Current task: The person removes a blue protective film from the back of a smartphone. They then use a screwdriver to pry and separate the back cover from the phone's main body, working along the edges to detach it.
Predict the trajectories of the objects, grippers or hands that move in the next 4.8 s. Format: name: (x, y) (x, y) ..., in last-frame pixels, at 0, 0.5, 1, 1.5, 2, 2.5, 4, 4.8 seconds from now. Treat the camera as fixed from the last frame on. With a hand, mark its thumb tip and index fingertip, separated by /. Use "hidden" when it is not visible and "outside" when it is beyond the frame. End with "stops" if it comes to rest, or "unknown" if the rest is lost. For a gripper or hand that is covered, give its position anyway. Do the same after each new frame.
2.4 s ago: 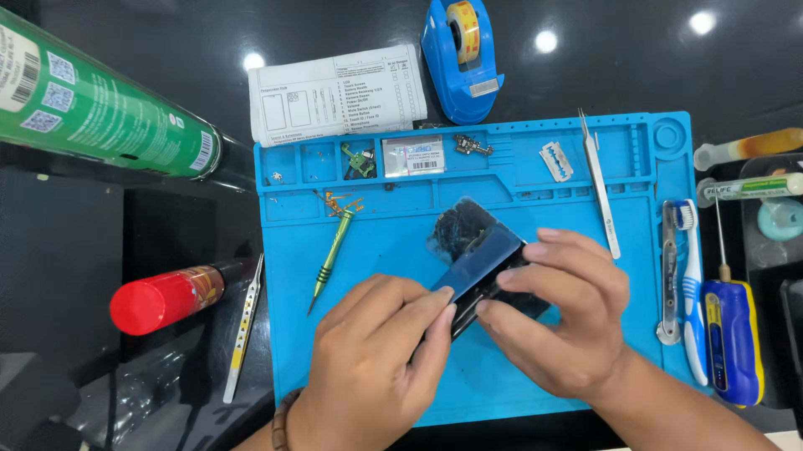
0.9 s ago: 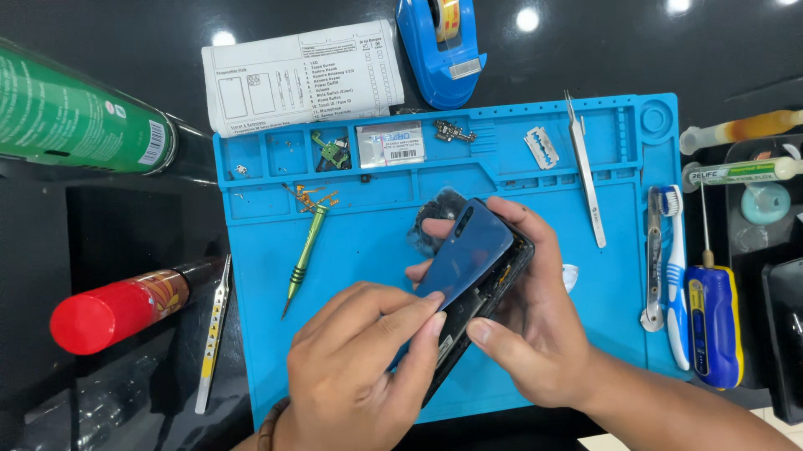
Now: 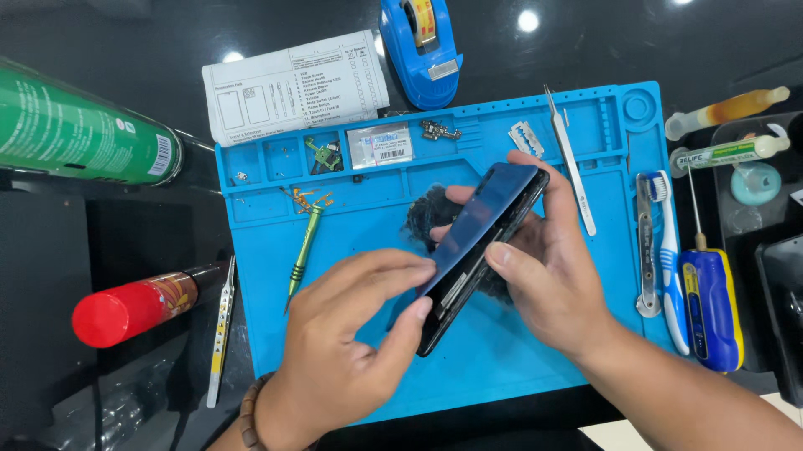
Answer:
black smartphone body: (483, 269) (466, 274) (420, 298) (425, 347) (421, 351) (435, 357) stops
blue phone back cover with black inside: (459, 244) (448, 247) (402, 286) (419, 286) (419, 290) (433, 295) (423, 304) (425, 300)
left hand: (425, 301)/(433, 269) (418, 288)/(421, 261) (404, 312)/(396, 292) (409, 322)/(416, 306) (414, 328)/(416, 306) (428, 339)/(421, 312) (414, 337)/(428, 318) (415, 330)/(425, 315)
right hand: (494, 247)/(506, 160) (491, 239)/(482, 170) (455, 341)/(468, 278) (442, 352)/(435, 307) (435, 354)/(432, 317) (458, 348)/(446, 320) (458, 350)/(441, 334) (455, 366)/(441, 342)

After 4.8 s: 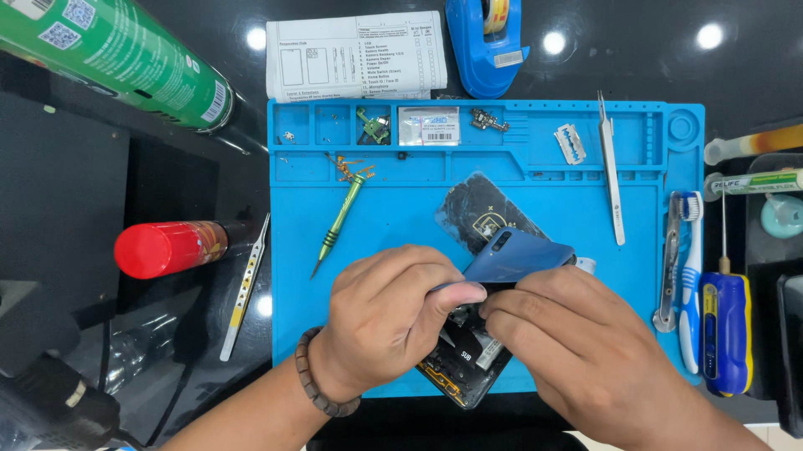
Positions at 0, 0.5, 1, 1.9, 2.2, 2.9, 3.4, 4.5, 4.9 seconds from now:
black smartphone body: (477, 336) (475, 336) (484, 325) (487, 304) (479, 302) (480, 295) (482, 294) (480, 280) (470, 284)
blue phone back cover with black inside: (483, 271) (485, 268) (488, 269) (493, 251) (485, 250) (481, 245) (483, 244) (475, 225) (471, 227)
left hand: (472, 297)/(478, 287) (470, 292)/(472, 284) (471, 303)/(488, 273) (459, 286)/(488, 260) (460, 276)/(479, 254) (465, 266)/(478, 247) (460, 264)/(480, 247) (451, 251)/(465, 225) (449, 251)/(462, 226)
right hand: (498, 341)/(484, 317) (497, 345)/(484, 327) (498, 324)/(491, 304) (520, 285)/(500, 275) (508, 287)/(494, 281) (505, 295)/(495, 288) (498, 317)/(499, 261) (508, 270)/(491, 256) (502, 291)/(487, 265)

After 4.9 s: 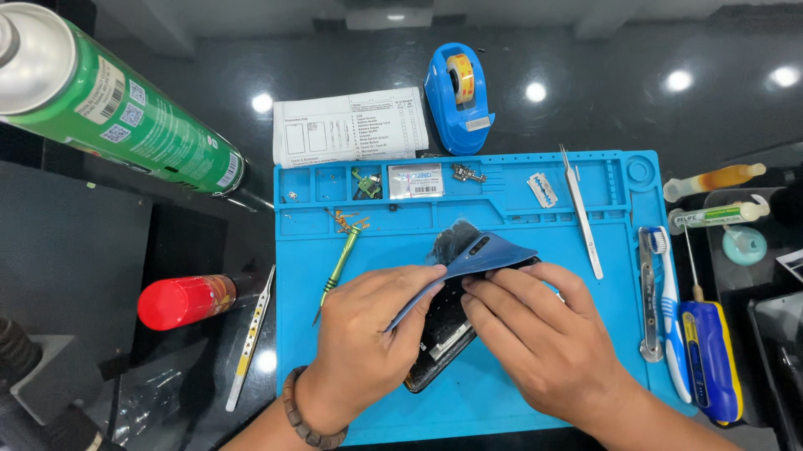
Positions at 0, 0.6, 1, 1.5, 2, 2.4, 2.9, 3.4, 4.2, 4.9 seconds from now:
black smartphone body: (454, 321) (450, 327) (449, 331) (447, 334) (433, 338) (476, 329) (440, 332) (441, 322) (454, 352) (447, 326)
blue phone back cover with black inside: (452, 269) (448, 274) (449, 279) (445, 278) (371, 225) (365, 207) (381, 210) (372, 211) (556, 211) (513, 236)
left hand: (434, 292)/(444, 268) (432, 292)/(440, 270) (433, 294)/(443, 272) (429, 291)/(439, 269) (357, 238)/(361, 232) (333, 229)/(363, 220) (347, 237)/(377, 227) (327, 248)/(366, 214) (454, 307)/(446, 255) (457, 317)/(449, 244)
right hand: (482, 325)/(468, 302) (472, 332)/(464, 313) (465, 337)/(463, 322) (465, 339)/(469, 330) (450, 368)/(442, 348) (504, 363)/(481, 357) (471, 344)/(450, 323) (476, 313)/(457, 296) (578, 252)/(573, 210) (536, 234)/(545, 208)

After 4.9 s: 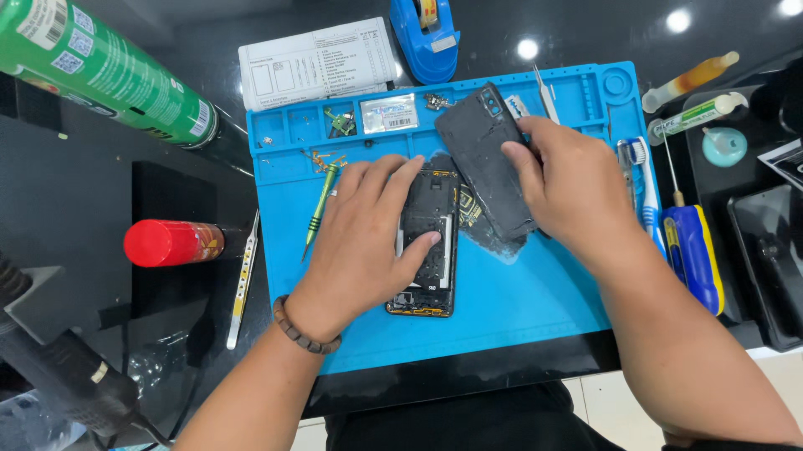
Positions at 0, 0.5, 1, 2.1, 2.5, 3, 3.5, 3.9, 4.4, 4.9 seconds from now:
black smartphone body: (427, 243) (423, 250) (430, 242) (417, 204) (327, 175) (267, 161) (239, 147) (250, 152) (261, 151) (247, 152)
blue and yellow electric screwdriver: (693, 258) (693, 258) (693, 258) (703, 244) (591, 261) (471, 266) (472, 267) (473, 266) (471, 265) (477, 265)
left hand: (436, 235)/(421, 162) (414, 213)/(416, 161) (426, 220)/(419, 147) (420, 201)/(400, 138) (314, 167)/(300, 105) (238, 154)/(246, 99) (203, 151)/(192, 99) (209, 161)/(206, 111) (223, 161)/(215, 107) (214, 144)/(219, 111)
right hand: (510, 150)/(519, 124) (435, 349)/(456, 238) (427, 323)/(466, 244) (691, 238)/(729, 222) (611, 235)/(554, 222) (458, 260)/(433, 249) (459, 265)/(434, 251) (471, 239)/(438, 247) (462, 262)/(442, 258) (463, 271)/(451, 252)

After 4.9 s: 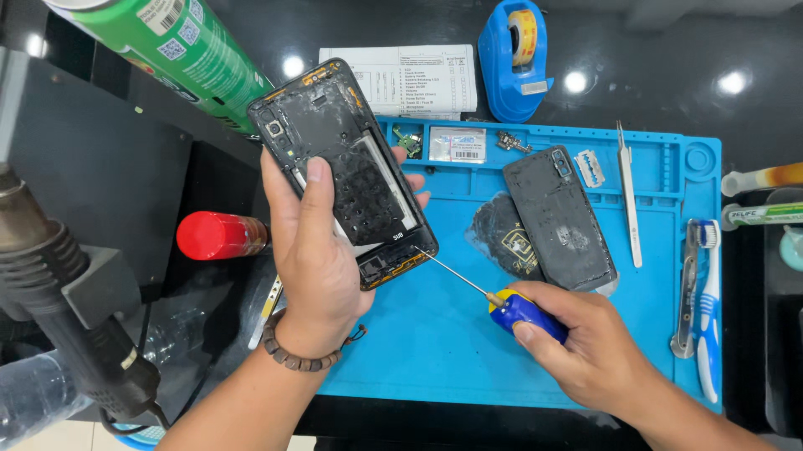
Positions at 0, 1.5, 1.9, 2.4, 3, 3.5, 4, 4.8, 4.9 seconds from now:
black smartphone body: (344, 174) (392, 187) (401, 194) (414, 201) (417, 205) (421, 208) (422, 206) (379, 187) (383, 189)
blue and yellow electric screwdriver: (527, 318) (608, 284) (617, 279) (622, 275) (627, 271) (620, 286) (625, 296) (543, 311) (545, 310)
left hand: (318, 163)/(319, 123) (380, 165)/(378, 125) (389, 173)/(389, 137) (402, 177)/(404, 140) (407, 178)/(410, 146) (408, 182)/(416, 146) (407, 184)/(413, 145) (365, 169)/(366, 138) (369, 170)/(372, 142)
right hand: (517, 325)/(503, 298) (591, 304)/(535, 235) (581, 308)/(539, 229) (582, 306)/(542, 231) (597, 295)/(546, 230) (587, 279)/(535, 245) (585, 283)/(545, 286) (532, 315)/(507, 288) (532, 313)/(506, 288)

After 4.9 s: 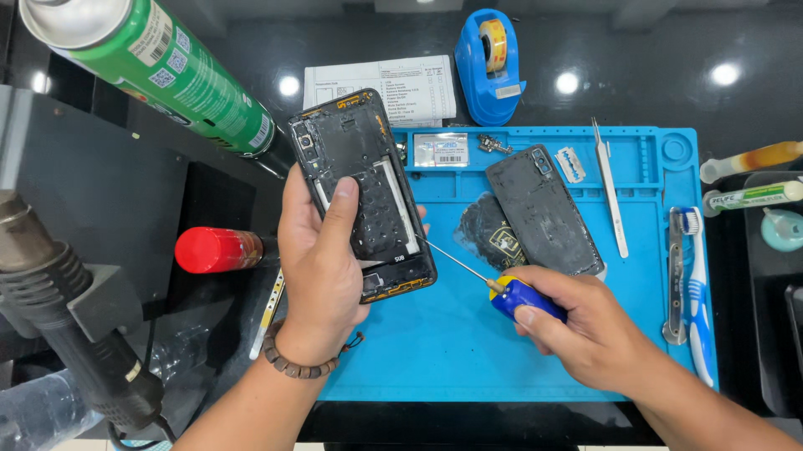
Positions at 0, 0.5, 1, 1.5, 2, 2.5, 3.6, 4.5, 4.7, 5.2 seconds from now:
black smartphone body: (364, 197) (377, 207) (391, 214) (401, 221) (412, 229) (422, 235) (431, 244) (440, 250) stops
blue and yellow electric screwdriver: (527, 303) (530, 297) (532, 289) (534, 288) (541, 283) (545, 279) stops
left hand: (348, 179)/(352, 153) (367, 191)/(365, 158) (379, 198)/(381, 166) (393, 205)/(394, 170) (408, 216)/(410, 183) (418, 225)/(418, 190) (425, 233)/(428, 198) (437, 242)/(438, 206) stops
right hand: (520, 308)/(496, 286) (522, 304)/(500, 281) (527, 294)/(507, 276) (528, 294)/(509, 272) (533, 286)/(513, 265) (540, 283)/(520, 262) (539, 279)/(515, 259) (542, 275)/(517, 258) stops

